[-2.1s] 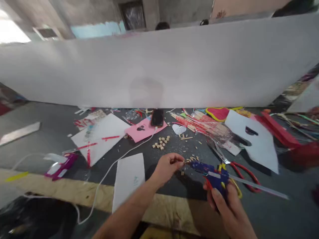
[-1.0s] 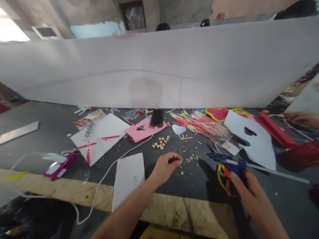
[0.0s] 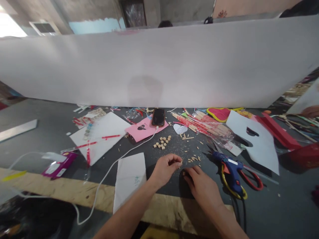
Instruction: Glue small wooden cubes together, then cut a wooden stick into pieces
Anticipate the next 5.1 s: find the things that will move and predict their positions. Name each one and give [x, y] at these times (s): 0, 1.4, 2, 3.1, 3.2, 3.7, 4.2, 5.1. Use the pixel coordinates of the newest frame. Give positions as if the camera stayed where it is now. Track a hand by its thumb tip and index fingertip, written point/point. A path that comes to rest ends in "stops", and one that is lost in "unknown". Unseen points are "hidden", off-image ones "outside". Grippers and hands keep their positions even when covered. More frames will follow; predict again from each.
small wooden cube: [183, 173] [194, 175] [195, 176] [195, 173] [194, 173] [194, 172] [195, 176] [193, 174]
short wooden piece: [181, 163] [192, 175] hidden hidden hidden hidden hidden hidden
left hand: [182, 163]/[182, 162] [191, 174]/[194, 173] [192, 175]/[195, 173] [194, 173]/[193, 170] [195, 173]/[193, 171] [195, 172]/[192, 169] [198, 180]/[198, 172] [194, 172]/[193, 167]
right hand: [188, 175]/[185, 173] [197, 177]/[193, 172] [197, 178]/[193, 173] [199, 176]/[195, 167] [198, 176]/[195, 167] [199, 178]/[195, 165] [198, 171]/[194, 171] [198, 173]/[196, 177]

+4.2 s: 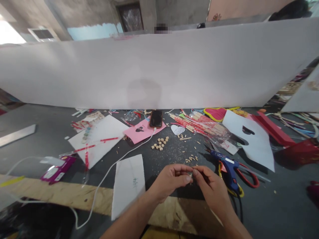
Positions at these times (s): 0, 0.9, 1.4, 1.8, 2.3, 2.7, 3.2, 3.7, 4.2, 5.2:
blue hot glue gun: [228, 166] [228, 166] [228, 166] [228, 166] [228, 166] [228, 166] [228, 166] [228, 166] [228, 166] [244, 166]
small wooden cube: [191, 175] [189, 173] [182, 169] [184, 173] stops
left hand: [193, 178]/[194, 171] [189, 171]/[189, 167] [182, 171]/[184, 168] [182, 174]/[186, 174] [182, 174]/[187, 167] [194, 171]/[196, 176] [172, 167]/[182, 163] [182, 164]/[187, 159] [192, 156]/[192, 158] [186, 153]/[188, 154]
right hand: [194, 171]/[191, 170] [194, 172]/[192, 177] [208, 167]/[206, 174] [208, 173]/[212, 186] [210, 173]/[206, 173] [204, 171]/[199, 169] [225, 171]/[225, 178] [211, 179]/[210, 180] [244, 186]/[243, 180] [238, 171]/[240, 168]

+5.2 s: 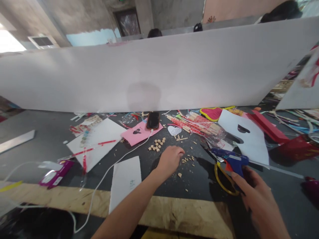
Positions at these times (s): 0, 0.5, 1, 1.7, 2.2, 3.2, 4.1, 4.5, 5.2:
blue hot glue gun: [236, 163] [216, 171] [212, 175] [212, 175] [212, 175] [215, 175] [219, 164] stops
small wooden cube: [180, 175] [180, 175] [180, 175] [180, 175] [180, 175] [180, 175] [180, 175] [179, 173] [186, 172]
short wooden piece: [183, 155] [178, 159] [177, 160] [177, 161] [178, 161] [177, 162] [173, 163] [173, 166] [184, 171]
left hand: [181, 153]/[184, 154] [178, 160]/[179, 157] [177, 160]/[176, 159] [178, 161]/[177, 159] [179, 162]/[178, 161] [178, 161]/[177, 160] [174, 163]/[174, 161] [173, 165]/[173, 164] [182, 172]/[185, 171]
right hand: [232, 169]/[235, 166] [214, 181]/[212, 173] [212, 185]/[205, 180] [211, 185]/[206, 183] [210, 185]/[206, 183] [212, 184]/[207, 181] [201, 175]/[196, 170] [180, 173]/[176, 174] [188, 172]/[187, 170]

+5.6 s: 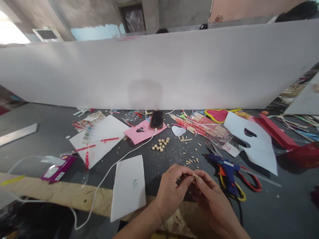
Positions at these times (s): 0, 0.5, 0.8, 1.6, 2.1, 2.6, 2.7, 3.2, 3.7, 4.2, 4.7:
small wooden cube: [195, 177] [198, 179] [199, 182] [201, 179] [200, 180] [198, 182] [198, 181] [194, 177] [194, 179] [190, 173] [189, 174]
long thin wooden stick: hidden hidden [209, 215] hidden hidden [212, 220] [213, 221] [213, 221] [215, 225] [236, 227] [218, 231]
left hand: [190, 176]/[194, 176] [193, 179]/[194, 178] [198, 181]/[194, 174] [198, 182]/[195, 174] [194, 178]/[197, 176] [196, 181]/[197, 177] [197, 184]/[196, 175] [195, 180]/[193, 174] [195, 181]/[194, 176] [190, 173]/[189, 170] [190, 173]/[188, 171]
right hand: [196, 179]/[194, 175] [198, 180]/[196, 177] [200, 184]/[197, 179] [202, 180]/[199, 177] [201, 180]/[197, 178] [200, 180]/[195, 178] [200, 180]/[195, 177] [201, 180]/[196, 177] [198, 183]/[196, 184] [219, 184]/[215, 178] [247, 174]/[241, 164]

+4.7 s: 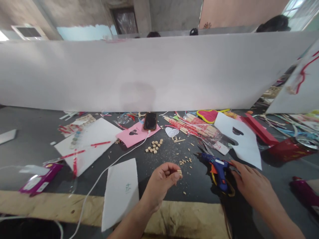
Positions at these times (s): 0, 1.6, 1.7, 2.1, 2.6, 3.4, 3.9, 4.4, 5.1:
blue hot glue gun: [218, 167] [218, 167] [218, 167] [218, 167] [218, 167] [218, 167] [218, 167] [218, 167] [214, 182]
red and yellow scissors: [217, 161] [248, 168] [253, 167] [212, 189] [206, 189] [207, 186] [250, 166] [243, 169] [242, 168]
small wooden cube: [180, 173] [187, 174] [187, 173] [189, 169] [188, 174] [186, 174] [177, 167] [175, 166] [173, 166]
left hand: [181, 172]/[180, 171] [188, 174]/[185, 171] [188, 173]/[185, 171] [190, 172]/[188, 169] [194, 177]/[190, 174] [192, 175]/[189, 176] [178, 168]/[180, 167] [166, 165]/[169, 166] [165, 166]/[169, 164]
right hand: [235, 169]/[230, 161] [249, 176]/[251, 165] [251, 179]/[254, 165] [217, 206]/[212, 180] [212, 202]/[208, 178] [218, 198]/[209, 181] [250, 174]/[254, 164] [241, 181]/[240, 177] [208, 199]/[207, 190]

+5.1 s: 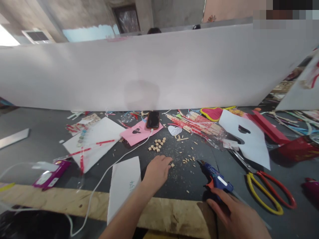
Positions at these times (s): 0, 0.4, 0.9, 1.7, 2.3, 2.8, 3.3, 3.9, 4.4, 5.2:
blue hot glue gun: [218, 182] [225, 178] [231, 169] [234, 167] [234, 170] [237, 174] [227, 182] [223, 184] [224, 184] [225, 186]
short wooden piece: hidden hidden hidden hidden hidden [193, 150] [187, 162] [185, 164] stops
left hand: [168, 165]/[172, 162] [179, 165]/[182, 164] [177, 160]/[179, 157] [179, 154]/[183, 153] [190, 148]/[194, 149] [192, 150]/[193, 153] [187, 161]/[186, 159] [187, 163]/[186, 161] stops
right hand: [212, 199]/[211, 190] [221, 188]/[222, 179] [230, 177]/[237, 171] [234, 175]/[235, 171] [229, 176]/[228, 173] [229, 177]/[228, 173] [223, 189]/[215, 187] [216, 193]/[211, 192] [216, 194]/[213, 196] [218, 195]/[212, 198]

